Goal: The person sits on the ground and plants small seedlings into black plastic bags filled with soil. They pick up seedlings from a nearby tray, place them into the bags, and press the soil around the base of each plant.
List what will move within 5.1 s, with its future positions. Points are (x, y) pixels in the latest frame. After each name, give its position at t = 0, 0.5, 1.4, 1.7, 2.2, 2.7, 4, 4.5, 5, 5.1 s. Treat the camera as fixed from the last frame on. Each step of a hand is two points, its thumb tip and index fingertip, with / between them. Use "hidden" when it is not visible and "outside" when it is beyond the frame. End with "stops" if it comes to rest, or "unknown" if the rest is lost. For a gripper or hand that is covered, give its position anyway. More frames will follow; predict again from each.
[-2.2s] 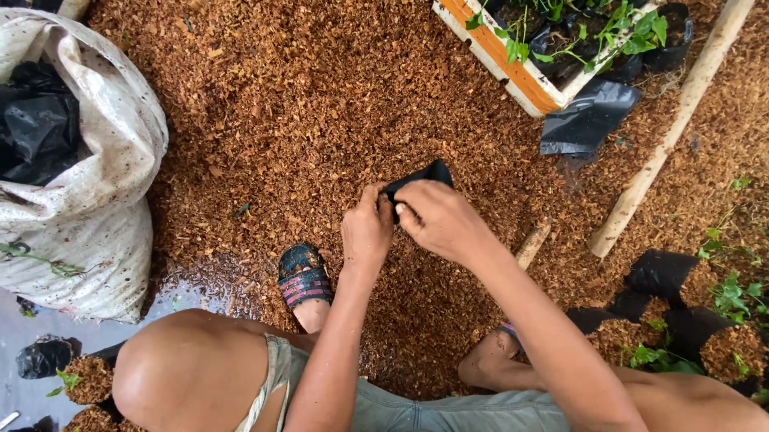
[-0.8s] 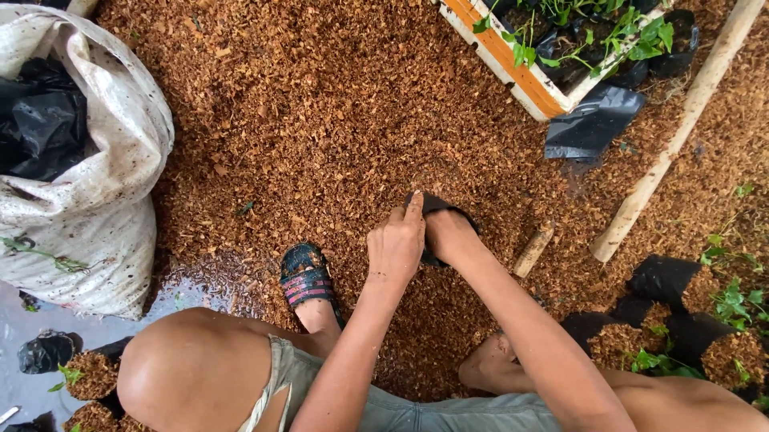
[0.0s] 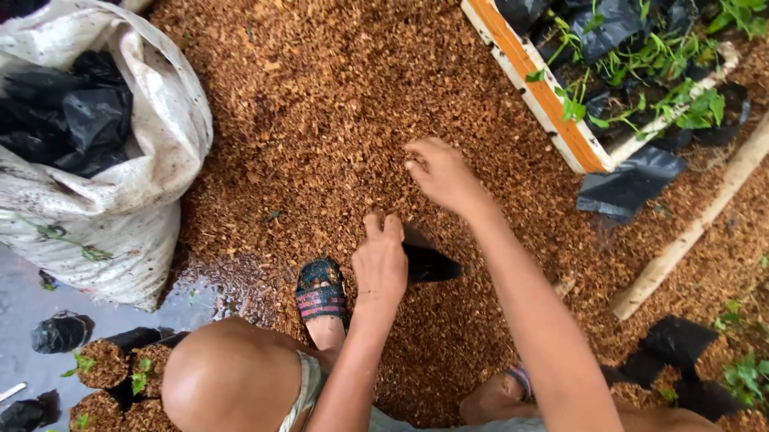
black plastic planting bag: (427, 259) (405, 238) (463, 249) (462, 218) (486, 212) (498, 222) (487, 224) (481, 223) (474, 220) (475, 221)
left hand: (389, 242)/(395, 231) (362, 225)/(375, 220) (453, 241)/(464, 214) (438, 205)/(454, 188) (462, 209)/(471, 181) (477, 221)/(487, 188) (465, 224)/(470, 197) (464, 225)/(468, 198) (448, 225)/(458, 204) (449, 228)/(462, 203)
right hand: (416, 166)/(404, 147) (407, 200)/(410, 202) (501, 173)/(517, 141) (471, 222)/(469, 193) (511, 216)/(537, 187) (493, 258)/(499, 240) (495, 288)/(496, 254) (520, 229)/(522, 205) (480, 247)/(470, 231) (457, 222)/(451, 233)

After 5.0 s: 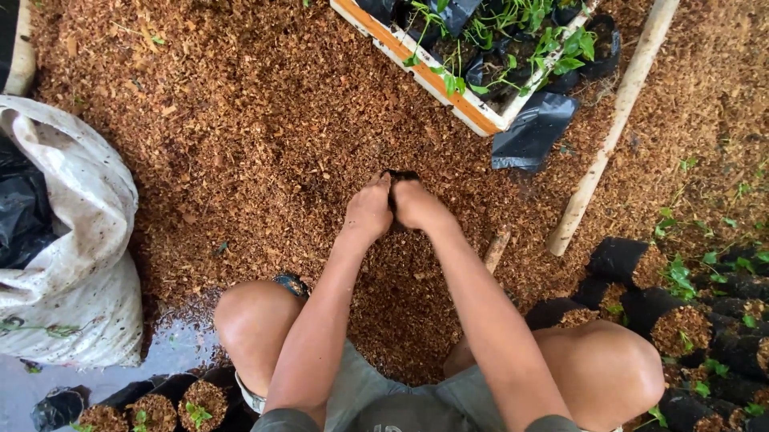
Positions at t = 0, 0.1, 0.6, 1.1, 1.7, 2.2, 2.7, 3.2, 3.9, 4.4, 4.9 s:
black plastic planting bag: (400, 196) (402, 196) (401, 201) (399, 203) (396, 199) (396, 195) (392, 196) (398, 205) (402, 198) (413, 206) (415, 209)
left hand: (379, 207)/(385, 184) (379, 210)/(387, 182) (384, 188)/(365, 170) (380, 196)/(364, 186) (386, 193)/(388, 195) (377, 179)/(379, 182) (385, 184)/(368, 153) (391, 182)/(397, 181) (389, 185)/(394, 179) (397, 175)/(391, 166) (403, 177)/(401, 167)
right hand: (408, 220)/(397, 207) (384, 202)/(382, 214) (415, 203)/(429, 188) (425, 196)/(421, 175) (398, 224)/(390, 214) (406, 208)/(393, 203) (410, 222)/(397, 212) (408, 209)/(398, 203) (401, 228)/(396, 227) (451, 132)/(443, 127) (507, 103)/(504, 100)

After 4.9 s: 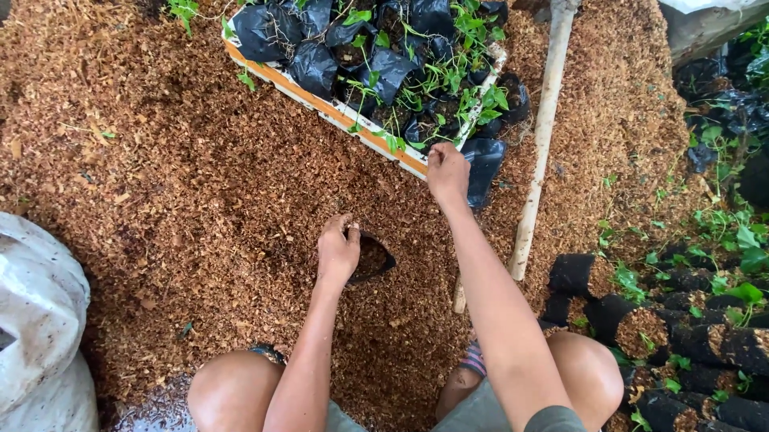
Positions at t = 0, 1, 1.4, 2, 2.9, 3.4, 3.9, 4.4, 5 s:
black plastic planting bag: (370, 257) (350, 257) stops
green seedling with root ball: (425, 134) (435, 132) (336, 197) (349, 221) (354, 206) (365, 208) (372, 210) (366, 212) (373, 217)
small black seedling bag: (421, 130) (430, 140) (335, 202) (341, 217) (351, 212) (358, 215) (363, 218) (359, 217) (265, 188)
left hand: (355, 229)/(352, 220) (354, 220)/(354, 207) (308, 205)/(341, 202) (323, 207)/(327, 202) (356, 223)/(332, 188) (361, 231)/(342, 197) (355, 240)/(343, 204) (343, 225)/(339, 230) (233, 203)/(225, 210)
right hand: (434, 153)/(431, 150) (448, 152)/(443, 147) (360, 209)/(354, 207) (358, 207)/(357, 205) (368, 207)/(368, 206) (374, 213)/(368, 212) (382, 207)/(370, 212) (373, 213)/(360, 214) (397, 199)/(377, 200)

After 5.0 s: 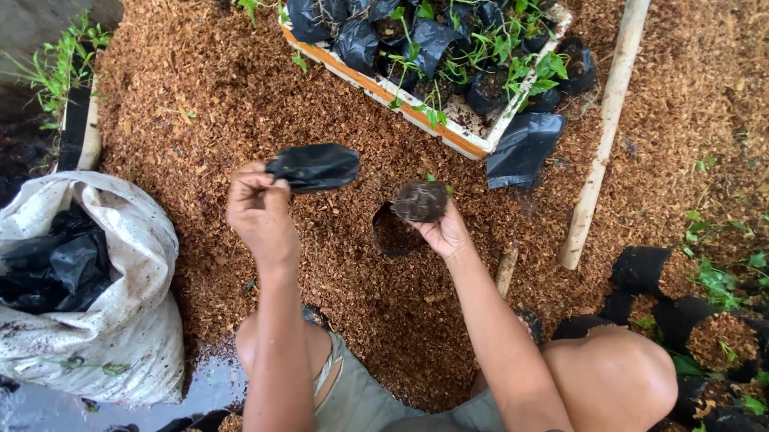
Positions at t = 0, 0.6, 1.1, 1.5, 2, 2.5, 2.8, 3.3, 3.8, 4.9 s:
green seedling with root ball: (422, 200) (430, 200) (427, 200) (430, 200) (421, 203) (424, 202) (425, 202) (389, 225) (392, 234) (398, 235)
small black seedling bag: (314, 167) (198, 241) (71, 264) stops
white woven sack: (90, 290) (90, 290) (90, 290) outside outside (103, 283) stops
left hand: (283, 178)/(274, 185) (143, 248)/(142, 252) (143, 297)/(145, 292) (106, 290)/(103, 297) (96, 269)/(102, 254) (289, 248)/(287, 227) (368, 225)/(367, 214) (367, 237)/(369, 224) (370, 243)/(372, 224) (381, 243)/(389, 222)
right hand: (448, 184)/(428, 183) (440, 187)/(430, 185) (436, 189)/(424, 182) (441, 188)/(429, 183) (432, 189)/(420, 184) (435, 188)/(422, 183) (442, 187)/(436, 188) (394, 223)/(393, 221) (418, 232)/(411, 224) (414, 232)/(402, 216)

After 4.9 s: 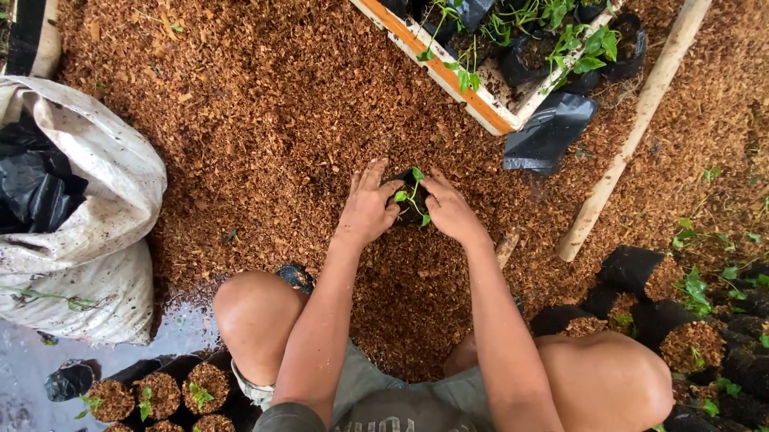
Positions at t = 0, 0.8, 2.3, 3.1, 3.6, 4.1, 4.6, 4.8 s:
green seedling with root ball: (410, 198) (410, 194) (408, 199) (414, 203) (416, 204) (415, 218) (419, 209) (419, 210)
left hand: (391, 205)/(401, 182) (397, 207)/(404, 182) (404, 207)/(402, 196) (401, 213)/(403, 201) stops
right hand: (432, 198)/(419, 178) (424, 200)/(417, 177) (419, 209)/(416, 184) (429, 240)/(431, 203) (438, 199)/(426, 173) (397, 166)/(396, 170) (440, 200)/(442, 184) (425, 241)/(432, 219)

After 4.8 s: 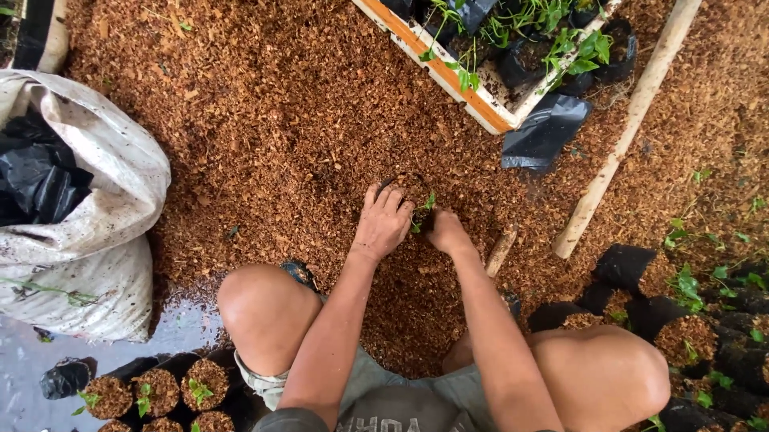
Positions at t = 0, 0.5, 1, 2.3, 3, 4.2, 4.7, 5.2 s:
green seedling with root ball: (422, 210) (419, 215) (417, 218) (406, 194) (408, 188) stops
left hand: (409, 209)/(407, 205) (408, 213)/(406, 204) (406, 219)/(406, 201) (378, 195)/(371, 193) (387, 193)/(379, 195) (386, 192)/(374, 180) (415, 194)/(398, 170) (407, 190)/(393, 175)
right hand: (427, 241)/(433, 219) (423, 168)/(420, 164) (396, 142)/(397, 151) (422, 199)/(428, 210) (429, 199)/(432, 215) (444, 210)/(453, 196) (427, 243)/(440, 220) (439, 235)/(450, 216)

